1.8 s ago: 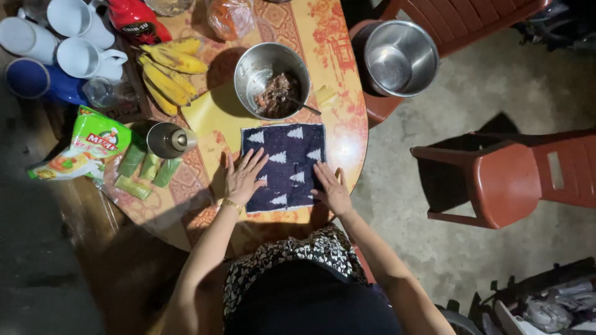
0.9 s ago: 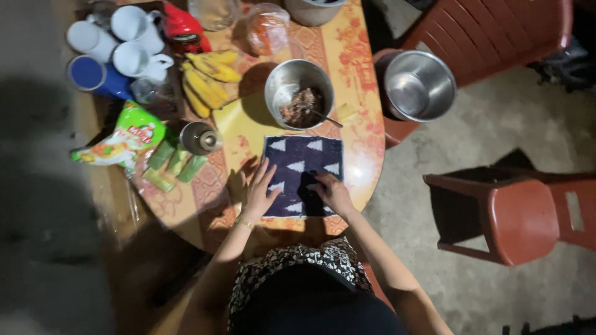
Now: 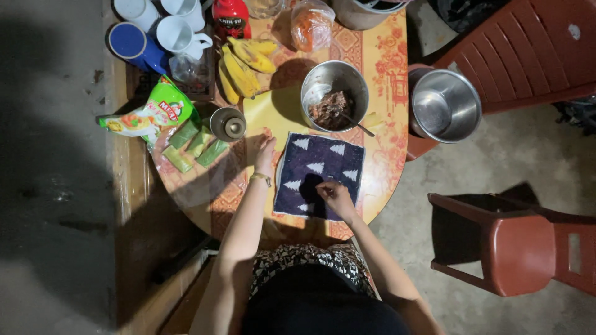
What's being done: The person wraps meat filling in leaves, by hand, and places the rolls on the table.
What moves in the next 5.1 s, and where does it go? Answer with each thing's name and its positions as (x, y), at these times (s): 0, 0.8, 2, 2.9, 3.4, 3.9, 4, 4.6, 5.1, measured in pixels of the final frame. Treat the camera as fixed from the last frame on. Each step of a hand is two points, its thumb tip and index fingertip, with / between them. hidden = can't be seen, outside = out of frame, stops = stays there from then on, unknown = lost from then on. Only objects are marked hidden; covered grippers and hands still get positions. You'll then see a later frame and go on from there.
steel bowl of meat filling: (334, 97) (334, 97) (351, 94) (302, 92) (311, 109) stops
yellow wrapper sheet: (273, 114) (275, 108) (298, 112) (270, 152) (316, 202) (337, 242) (341, 251) (336, 253) (346, 281)
left hand: (275, 135)/(274, 131) (271, 113)/(257, 110) (260, 114)/(258, 111) (220, 143)/(225, 130) (276, 163)/(280, 144) (295, 180)/(298, 177) (297, 181)/(299, 178) (305, 187)/(305, 181) (286, 176)/(270, 148)
right hand: (320, 190)/(318, 186) (321, 193)/(320, 189) (354, 126)/(344, 127) (314, 117)/(307, 120) (300, 189)/(302, 163) (308, 197)/(314, 168) (309, 198)/(314, 169) (322, 187)/(315, 173) (339, 179)/(329, 174)

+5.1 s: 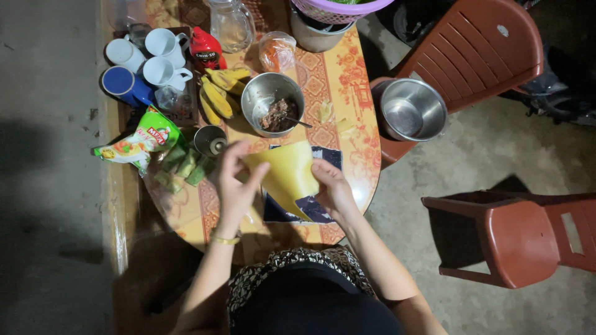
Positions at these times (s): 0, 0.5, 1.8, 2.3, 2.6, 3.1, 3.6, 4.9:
yellow wrapper sheet: (287, 174) (299, 169) (272, 150) (302, 195) stops
left hand: (266, 166)/(250, 144) (283, 188)/(280, 160) (267, 174)/(252, 145) (296, 193)/(299, 184) (297, 193)/(298, 187) (296, 195)/(298, 192) stops
right hand: (314, 167)/(305, 163) (352, 147)/(344, 138) (317, 185)/(315, 182) (311, 188)/(308, 187) (307, 189)/(306, 189) (304, 193)/(303, 194) (304, 191)/(301, 191) (311, 185)/(310, 189)

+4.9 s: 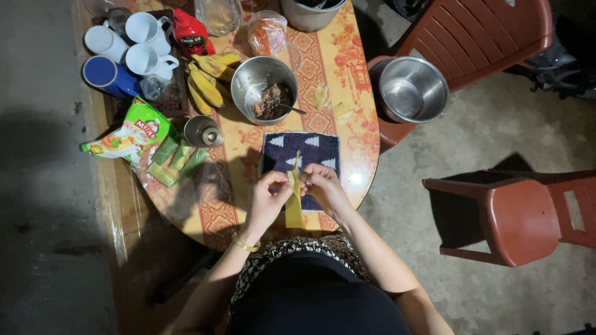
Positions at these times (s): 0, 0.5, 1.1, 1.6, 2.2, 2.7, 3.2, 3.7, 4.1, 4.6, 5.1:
yellow wrapper sheet: (294, 191) (289, 183) (294, 173) (292, 167) (293, 155) (300, 140) (291, 148) (291, 157) (274, 167) (238, 162) (279, 173)
yellow wrapper sheet: hidden hidden hidden hidden hidden hidden hidden (334, 145) (340, 158) (393, 120) (335, 83)
left hand: (291, 184)/(289, 184) (278, 179)/(278, 178) (290, 179)/(292, 170) (284, 179)/(287, 171) (279, 173)/(292, 162) (296, 175)/(295, 155) (288, 163)/(298, 163) (262, 158)/(277, 155) (245, 164)/(258, 166) (219, 168)/(227, 165) (272, 180)/(272, 172)
right hand: (305, 177)/(305, 181) (311, 173)/(311, 174) (321, 162)/(325, 166) (312, 170)/(306, 170) (329, 150)/(316, 152) (304, 167)/(298, 161) (303, 171)/(300, 156) (338, 154)/(328, 159) (356, 155)/(350, 158) (404, 120)/(398, 118) (351, 85)/(358, 81)

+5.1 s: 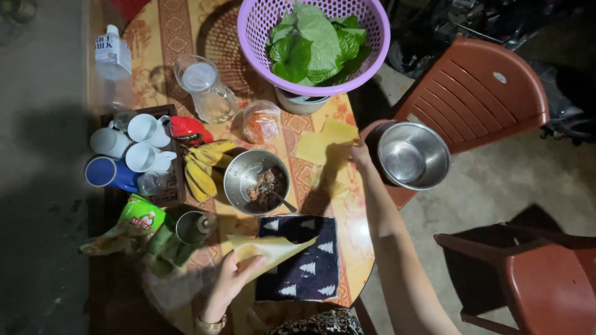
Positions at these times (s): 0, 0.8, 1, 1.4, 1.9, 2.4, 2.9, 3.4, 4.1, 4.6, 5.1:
yellow wrapper sheet: (268, 251) (282, 271) (285, 269) (278, 286) (251, 294) (292, 285) (273, 292) (268, 287) (282, 294) (291, 289) (285, 285)
yellow wrapper sheet: (326, 144) (316, 159) stops
left hand: (260, 261)/(261, 250) (283, 283)/(279, 243) (270, 274)/(275, 259) (253, 273)/(255, 263) (204, 252)/(212, 245) (302, 323)/(298, 302) (264, 279)/(264, 272) (265, 303)/(269, 301) (265, 310)/(273, 308) (269, 306)/(278, 301) (272, 305)/(278, 300)
right hand: (343, 143)/(350, 137) (305, 253)/(302, 245) (307, 263)/(303, 259) (304, 290)/(299, 271) (285, 310)/(273, 285) (294, 274)/(292, 246) (301, 280)/(302, 269) (291, 296)/(285, 295) (288, 299)/(282, 298) (290, 296)/(288, 297) (291, 294)/(287, 296)

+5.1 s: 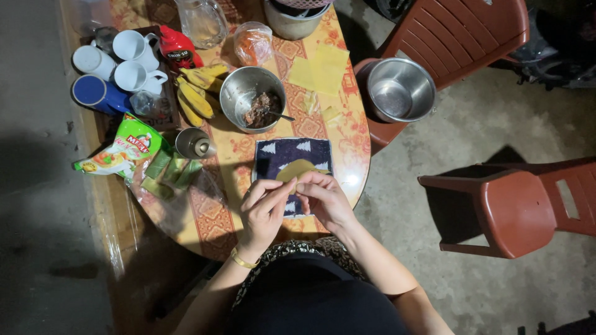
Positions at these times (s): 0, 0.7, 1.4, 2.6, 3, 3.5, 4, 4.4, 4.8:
yellow wrapper sheet: (296, 173) (297, 172) (300, 180) (306, 175) (300, 184) (286, 185) (279, 189) (282, 195) (281, 186)
left hand: (285, 190)/(292, 177) (288, 194)/(288, 185) (287, 201)/(283, 201) (288, 204)/(286, 202) (292, 207)/(279, 211) (289, 209)/(285, 211) stops
right hand: (301, 185)/(298, 187) (303, 187)/(299, 187) (297, 203)/(294, 202) (299, 202)/(295, 204) (294, 207)/(292, 208) (294, 206)/(291, 207) stops

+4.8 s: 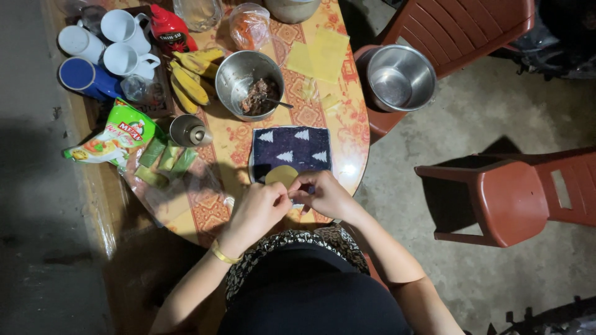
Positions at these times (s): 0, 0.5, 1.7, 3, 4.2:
yellow wrapper sheet: (281, 177) (283, 183) (281, 167) (301, 209) (277, 212)
left hand: (287, 198)/(284, 203) (286, 193)/(285, 196) (289, 189)/(286, 182) (292, 192)/(297, 177) (288, 184)/(286, 179)
right hand: (292, 196)/(289, 195) (295, 192)/(292, 191) (300, 179)/(298, 180) (307, 196)/(297, 193) (308, 194)/(302, 190)

